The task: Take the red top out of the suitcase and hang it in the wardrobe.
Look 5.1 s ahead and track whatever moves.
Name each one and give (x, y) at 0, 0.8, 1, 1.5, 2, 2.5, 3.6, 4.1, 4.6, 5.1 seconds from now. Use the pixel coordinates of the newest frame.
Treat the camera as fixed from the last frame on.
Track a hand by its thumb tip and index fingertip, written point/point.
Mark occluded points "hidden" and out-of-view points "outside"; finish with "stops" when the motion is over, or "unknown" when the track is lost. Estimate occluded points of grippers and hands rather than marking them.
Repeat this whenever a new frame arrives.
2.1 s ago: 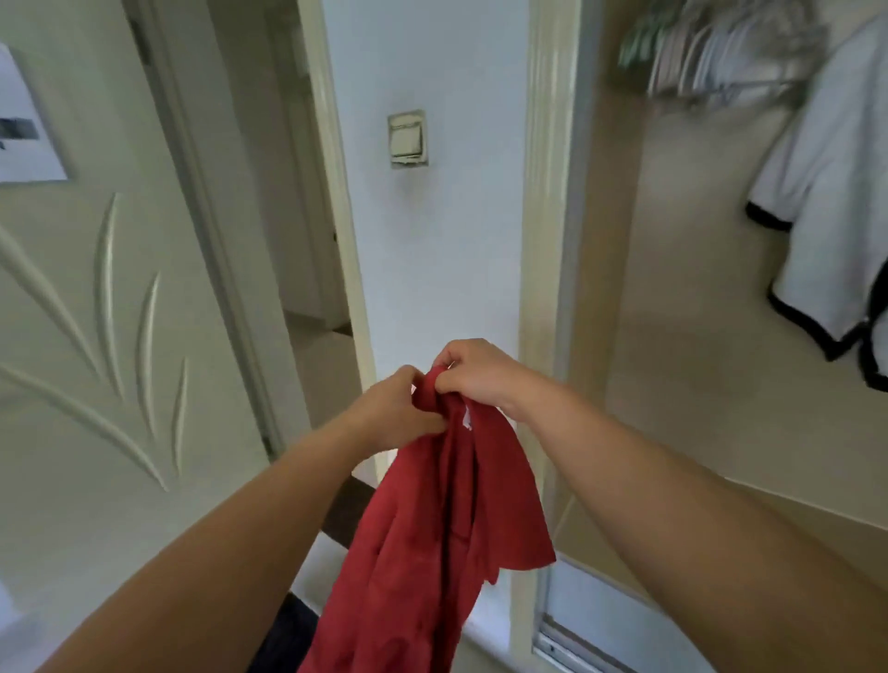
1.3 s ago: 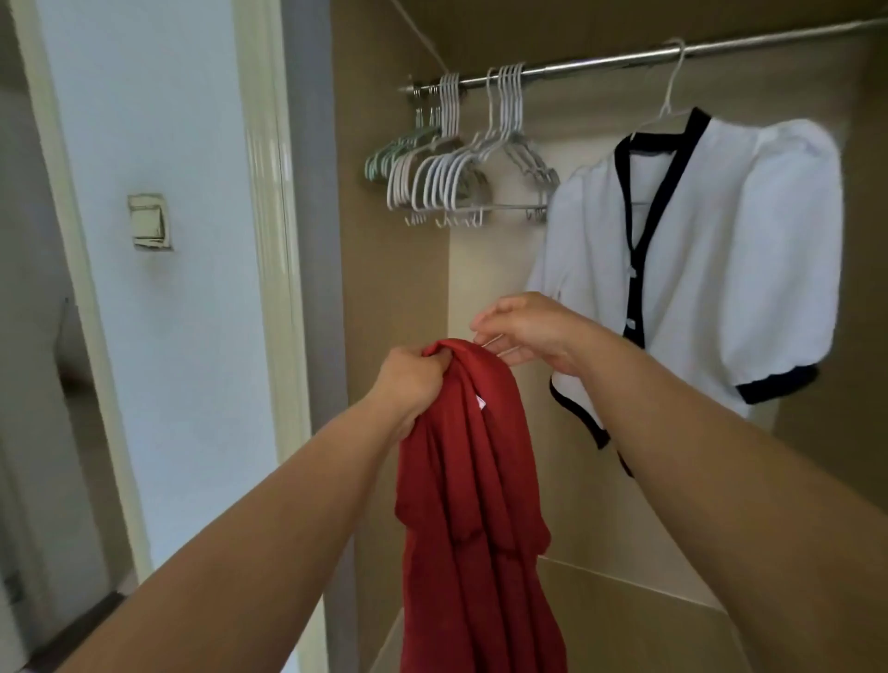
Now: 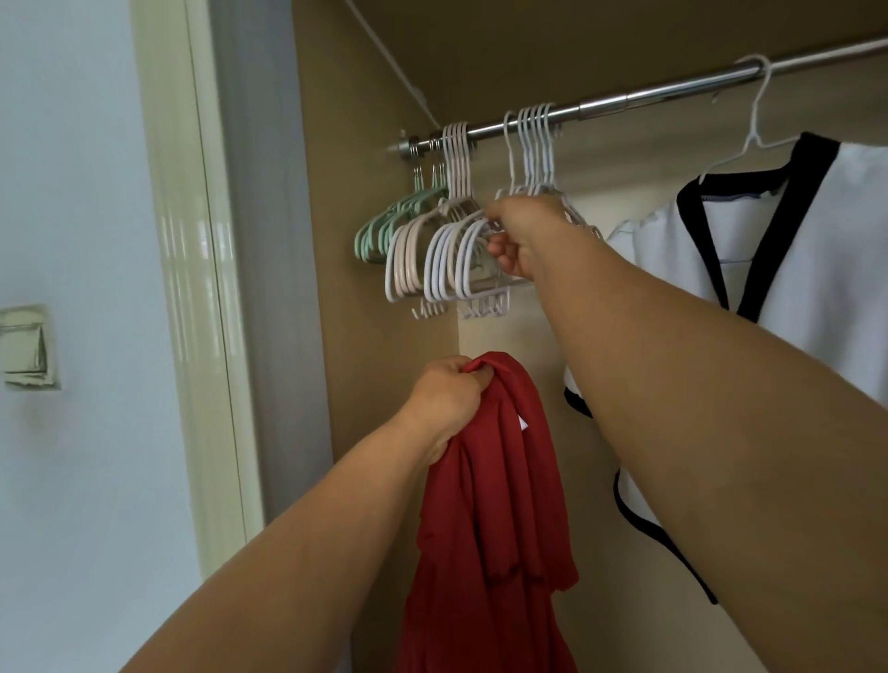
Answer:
red collared shirt: (493, 520) (552, 535) (575, 557) outside outside outside outside outside outside outside
white clothes hanger: (544, 222) (616, 199) (642, 244) (811, 487) outside outside outside (690, 663) outside outside
left hand: (488, 370)/(497, 383) (545, 403)/(558, 415) (571, 415)/(584, 426) (621, 494)/(631, 497) (601, 660)/(595, 664) outside outside (511, 611)/outside outside outside/(340, 656)
right hand: (488, 213)/(482, 224) (618, 212)/(607, 206) (641, 280)/(629, 268) (751, 418)/(748, 429) outside outside outside outside outside outside

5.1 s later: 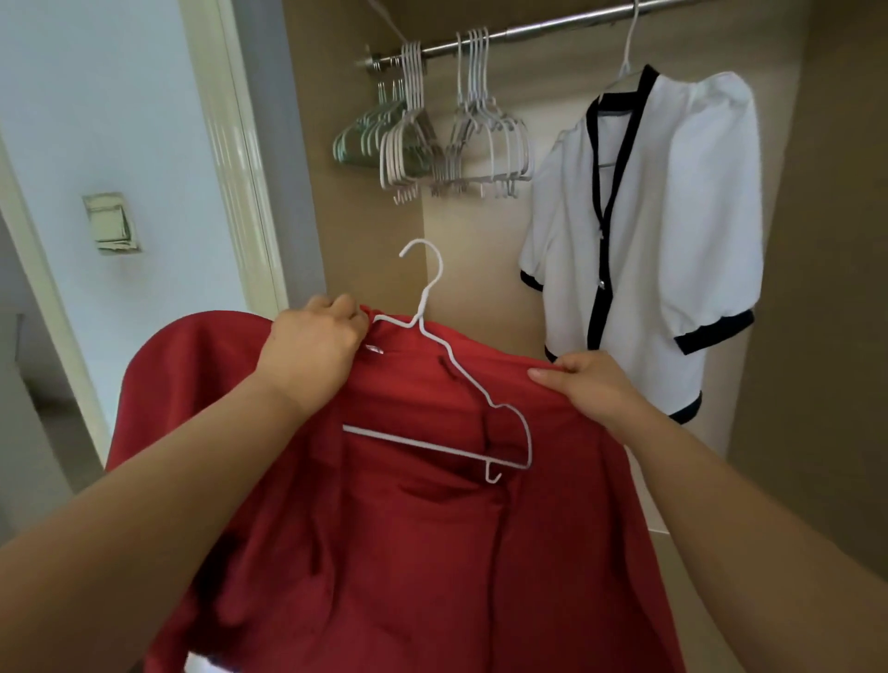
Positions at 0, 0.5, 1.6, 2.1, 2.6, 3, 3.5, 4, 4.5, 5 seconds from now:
red collared shirt: (409, 513) (415, 487) (502, 478) (537, 476) (523, 478) (520, 479) (506, 477) (498, 462) (483, 455) (465, 457)
white clothes hanger: (409, 375) (430, 348) (497, 333) (546, 340) (527, 352) (522, 359) (489, 351) (505, 324) (478, 330) (450, 328)
left hand: (334, 338)/(342, 340) (342, 342)/(360, 326) (356, 361)/(351, 342) (401, 334)/(409, 319) (466, 341)/(457, 349) (460, 318)/(469, 318) (470, 307)/(468, 315) (483, 277)/(475, 284) (457, 301)/(446, 308) (429, 290)/(427, 296)
right hand: (526, 369)/(543, 385) (484, 385)/(487, 401) (547, 310)/(554, 325) (605, 322)/(603, 326) (583, 334)/(584, 346) (574, 346)/(574, 356) (596, 364)/(613, 384) (577, 335)/(601, 318) (572, 318)/(572, 322) (611, 343)/(601, 350)

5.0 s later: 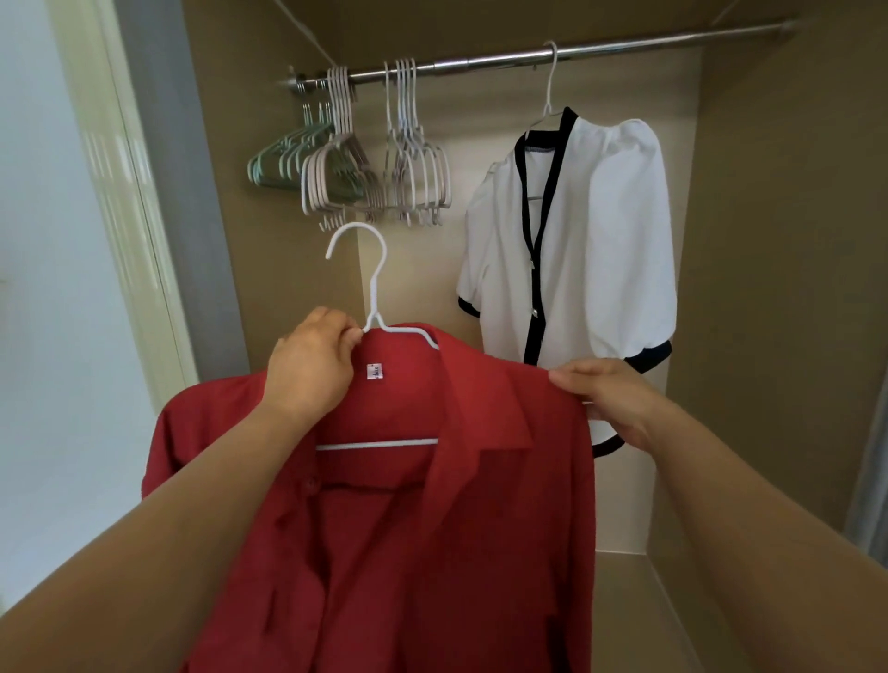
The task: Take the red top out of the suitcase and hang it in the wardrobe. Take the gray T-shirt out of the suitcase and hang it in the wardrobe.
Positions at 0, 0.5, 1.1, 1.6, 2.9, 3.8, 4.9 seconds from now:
red collared shirt: (395, 513) (426, 516) (467, 504) (491, 478) (561, 285) (524, 284) hidden
white clothes hanger: (377, 368) (400, 363) (438, 339) (464, 318) (499, 91) (507, 122) hidden
left hand: (354, 327)/(352, 334) (372, 327)/(375, 336) (397, 311)/(385, 321) (367, 317)/(391, 314) (439, 191)/(441, 151) (416, 195)/(417, 159) outside
right hand: (545, 379)/(536, 386) (505, 356)/(495, 341) (526, 325)/(525, 337) (556, 311)/(555, 309) (561, 47)/(580, 47) (497, 89)/(504, 62) outside

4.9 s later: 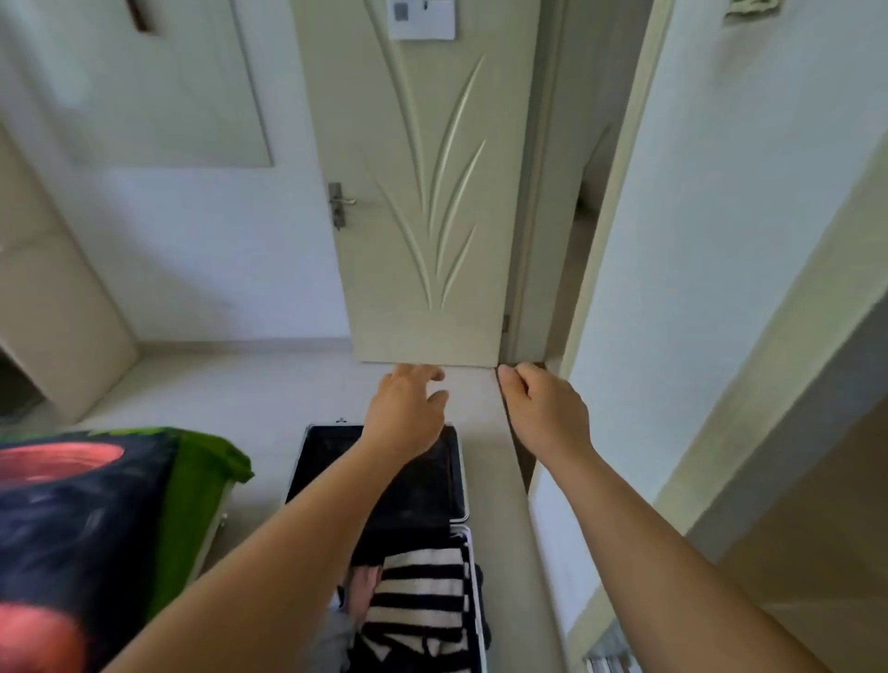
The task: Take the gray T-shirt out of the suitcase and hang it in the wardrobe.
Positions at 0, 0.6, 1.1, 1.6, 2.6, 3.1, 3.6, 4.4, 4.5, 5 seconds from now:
gray T-shirt with pink print: (330, 641) (330, 641) (330, 641) (299, 647) (309, 540) (301, 390) (308, 334) (319, 321) (311, 332) (314, 356)
left hand: (441, 386)/(441, 369) (291, 462)/(294, 454) (279, 526)/(283, 522) (280, 609)/(282, 607) (276, 528)/(280, 526) (280, 356)/(286, 364) (267, 278)/(288, 280) (297, 270)/(304, 272) (304, 265)/(310, 272) (292, 254)/(297, 261)
right hand: (507, 362)/(518, 400) (349, 449)/(356, 473) (316, 521)/(319, 538) (316, 618)/(316, 622) (305, 514)/(307, 515) (311, 347)/(308, 351) (337, 314)/(342, 323) (323, 266)/(312, 250) (334, 277)/(322, 264) (346, 315)/(344, 313)

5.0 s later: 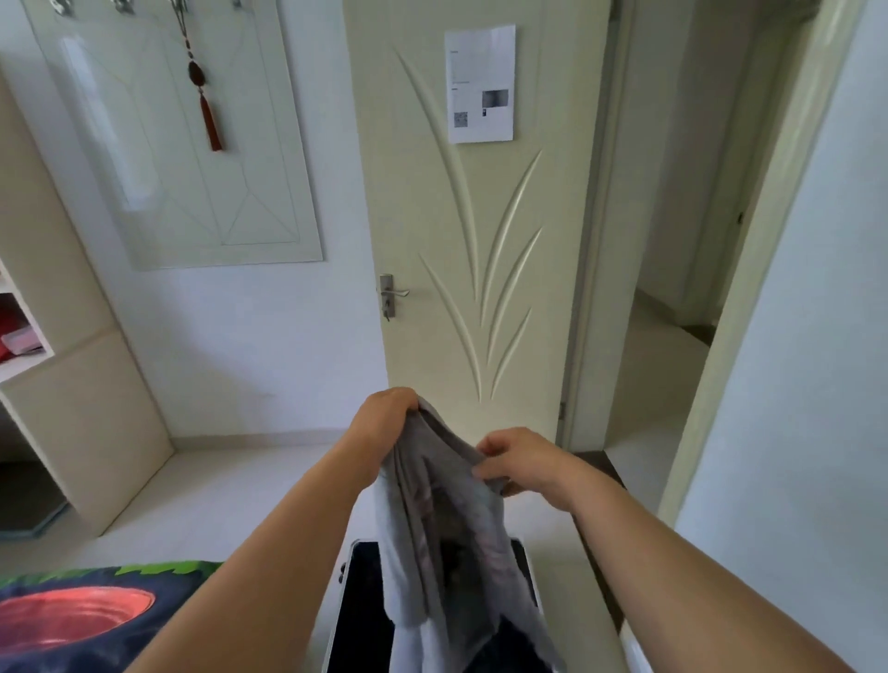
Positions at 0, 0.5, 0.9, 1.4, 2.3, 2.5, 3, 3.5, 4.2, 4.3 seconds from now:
gray T-shirt with pink print: (444, 541) (477, 592) outside hidden hidden hidden hidden hidden hidden hidden
left hand: (412, 402)/(421, 413) (467, 452)/(449, 449) (651, 508)/(701, 513) unknown
right hand: (475, 475)/(469, 470) (544, 458)/(549, 482) (835, 590)/(840, 625) unknown

